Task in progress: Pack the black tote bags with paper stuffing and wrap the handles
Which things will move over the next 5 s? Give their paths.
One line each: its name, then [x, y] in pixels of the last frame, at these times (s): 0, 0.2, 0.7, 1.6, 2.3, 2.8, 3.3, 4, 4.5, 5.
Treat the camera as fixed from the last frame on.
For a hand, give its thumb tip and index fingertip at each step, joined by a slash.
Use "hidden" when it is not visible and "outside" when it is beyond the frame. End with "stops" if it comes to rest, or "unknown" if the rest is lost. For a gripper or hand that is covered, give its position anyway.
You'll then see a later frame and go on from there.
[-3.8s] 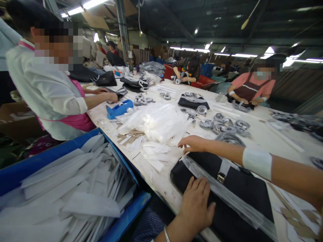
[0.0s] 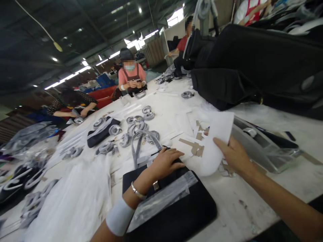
black tote bag: [169, 198] [171, 190] [173, 188] [170, 188] [158, 178] [150, 167] [160, 193] [182, 185] [175, 188] [167, 191]
white foam padding strip: [217, 143] [206, 136] [201, 131] [182, 154] [180, 156] [176, 153] [180, 160] [191, 181] [191, 180] [191, 179]
left hand: [184, 164]/[184, 153] [203, 160]/[194, 140] [177, 150]/[179, 147] [175, 147]/[176, 142] [171, 146]/[173, 141] [171, 145]/[175, 140] [170, 145]/[172, 140] [190, 167]/[192, 165] unknown
right hand: [214, 138]/[210, 134] [199, 135]/[197, 128] [199, 130]/[201, 133] [184, 166]/[190, 169] unknown

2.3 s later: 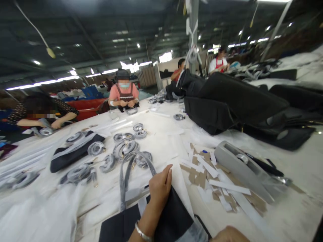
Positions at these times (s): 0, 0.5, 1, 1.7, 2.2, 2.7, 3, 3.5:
black tote bag: [156, 222] [148, 201] outside [183, 230] [175, 238] outside outside outside
white foam padding strip: [179, 185] [175, 181] [180, 190] [196, 222] [196, 220] [196, 218] [192, 214] [192, 214]
left hand: [169, 172]/[171, 165] [169, 171]/[173, 164] [168, 171]/[169, 164] [194, 201]/[195, 197] unknown

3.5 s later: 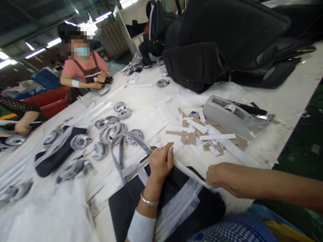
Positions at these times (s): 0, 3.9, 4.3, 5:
black tote bag: [167, 205] [147, 193] [147, 193] [167, 188]

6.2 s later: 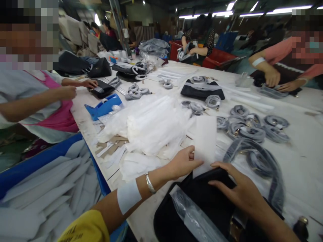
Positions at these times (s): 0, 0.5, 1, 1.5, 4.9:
white foam padding strip: [204, 147] [197, 151] [199, 163] [194, 161] hidden
left hand: [208, 160]/[202, 155] [201, 164]/[196, 163] [183, 187]/[180, 186] [191, 181]/[186, 172] unknown
right hand: [211, 178]/[211, 166] [211, 179]/[209, 165] [208, 180]/[206, 166] [210, 170]/[212, 150] unknown

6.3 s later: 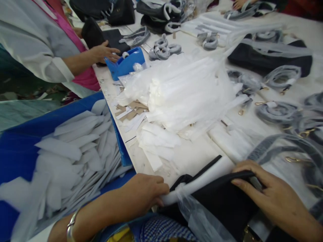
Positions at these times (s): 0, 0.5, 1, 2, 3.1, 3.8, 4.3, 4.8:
black tote bag: [232, 212] [231, 211] [232, 208] outside outside outside stops
white foam padding strip: [198, 182] [205, 187] [208, 184] hidden hidden hidden hidden hidden
brown hang tag with string: hidden hidden hidden hidden hidden [210, 146] [259, 183] hidden
left hand: [161, 203]/[159, 204] [162, 185]/[171, 192] [168, 194]/[182, 194] [206, 195]/[205, 167] [218, 218]/[230, 199] [215, 149]/[211, 145] [304, 186]/[273, 170] unknown
right hand: [230, 177]/[233, 175] [241, 189]/[237, 178] [235, 181]/[234, 170] outside outside [263, 232]/[252, 206] outside outside

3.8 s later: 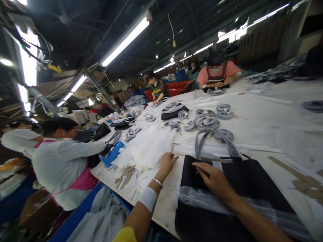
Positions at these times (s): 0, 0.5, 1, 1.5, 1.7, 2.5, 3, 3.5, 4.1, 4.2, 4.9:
brown hang tag with string: [175, 158] [175, 152] [209, 154] [209, 162] [211, 163] [219, 174] [218, 177] [212, 168] [215, 157] [214, 156] [210, 154]
left hand: [177, 157]/[176, 157] [177, 144]/[176, 146] [209, 141]/[205, 144] [212, 158]/[205, 147] [209, 157]/[203, 146] [203, 150]/[202, 150] [210, 160]/[212, 153] [190, 149]/[190, 145] [190, 149]/[190, 137] [192, 148]/[192, 137] [203, 153]/[201, 140]
right hand: [198, 168]/[192, 164] [202, 163]/[200, 153] [209, 162]/[200, 159] [211, 158]/[201, 161] [215, 155]/[207, 159] [218, 152]/[212, 154] [210, 154]/[206, 155] [205, 161]/[206, 152] [209, 157]/[210, 154] stops

